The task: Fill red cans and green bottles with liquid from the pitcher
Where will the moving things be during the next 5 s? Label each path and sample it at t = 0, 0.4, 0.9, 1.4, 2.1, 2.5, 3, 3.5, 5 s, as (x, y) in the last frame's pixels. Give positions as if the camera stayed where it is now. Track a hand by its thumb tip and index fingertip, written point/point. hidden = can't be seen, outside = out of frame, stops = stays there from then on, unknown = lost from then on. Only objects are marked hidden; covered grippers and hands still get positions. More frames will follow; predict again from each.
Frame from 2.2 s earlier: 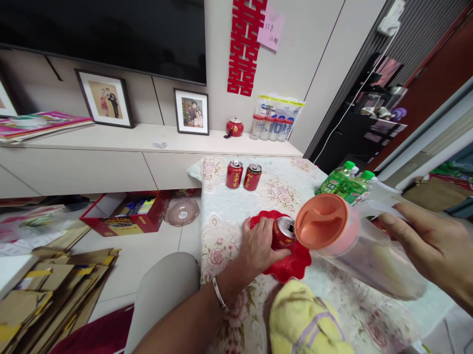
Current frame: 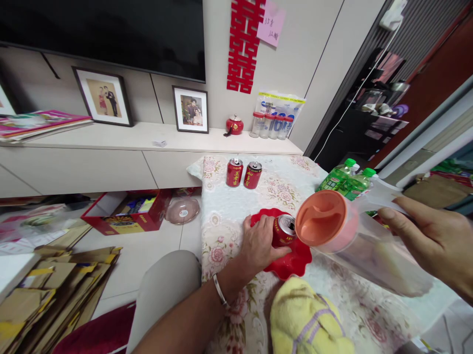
clear pitcher with orange lid: (361, 241) (362, 241) (362, 241) (362, 241) (362, 241) (361, 241) (361, 242) (361, 241) (346, 238)
right hand: (379, 213)/(395, 232) (381, 215)/(395, 232) (380, 215)/(394, 232) (378, 214)/(397, 232) (381, 215)/(396, 232) (380, 216)/(399, 234) (380, 215)/(396, 233) (378, 215)/(395, 233) (379, 212)/(379, 233)

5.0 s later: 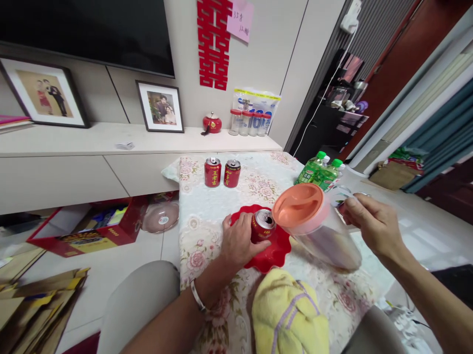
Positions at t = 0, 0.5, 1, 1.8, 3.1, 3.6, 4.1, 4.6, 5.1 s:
clear pitcher with orange lid: (317, 225) (322, 212) (322, 218) (322, 229) hidden hidden (322, 222) stops
right hand: (341, 199)/(344, 217) (367, 194)/(363, 215) unknown

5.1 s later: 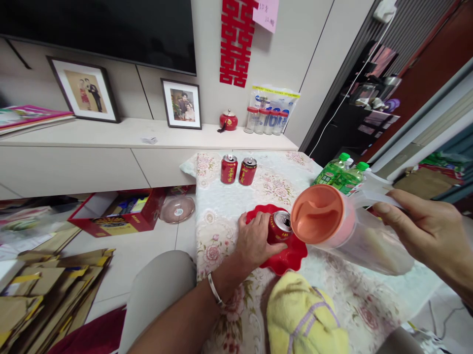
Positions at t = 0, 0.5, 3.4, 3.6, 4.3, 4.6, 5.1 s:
clear pitcher with orange lid: (350, 228) (350, 228) hidden (341, 233) (345, 205) (335, 204) (337, 207)
left hand: (286, 244)/(275, 222) (286, 245)/(275, 222) (283, 243)/(274, 221) (283, 243)/(274, 222) (281, 243)/(273, 221) (277, 242)/(273, 214) (276, 241)/(273, 216)

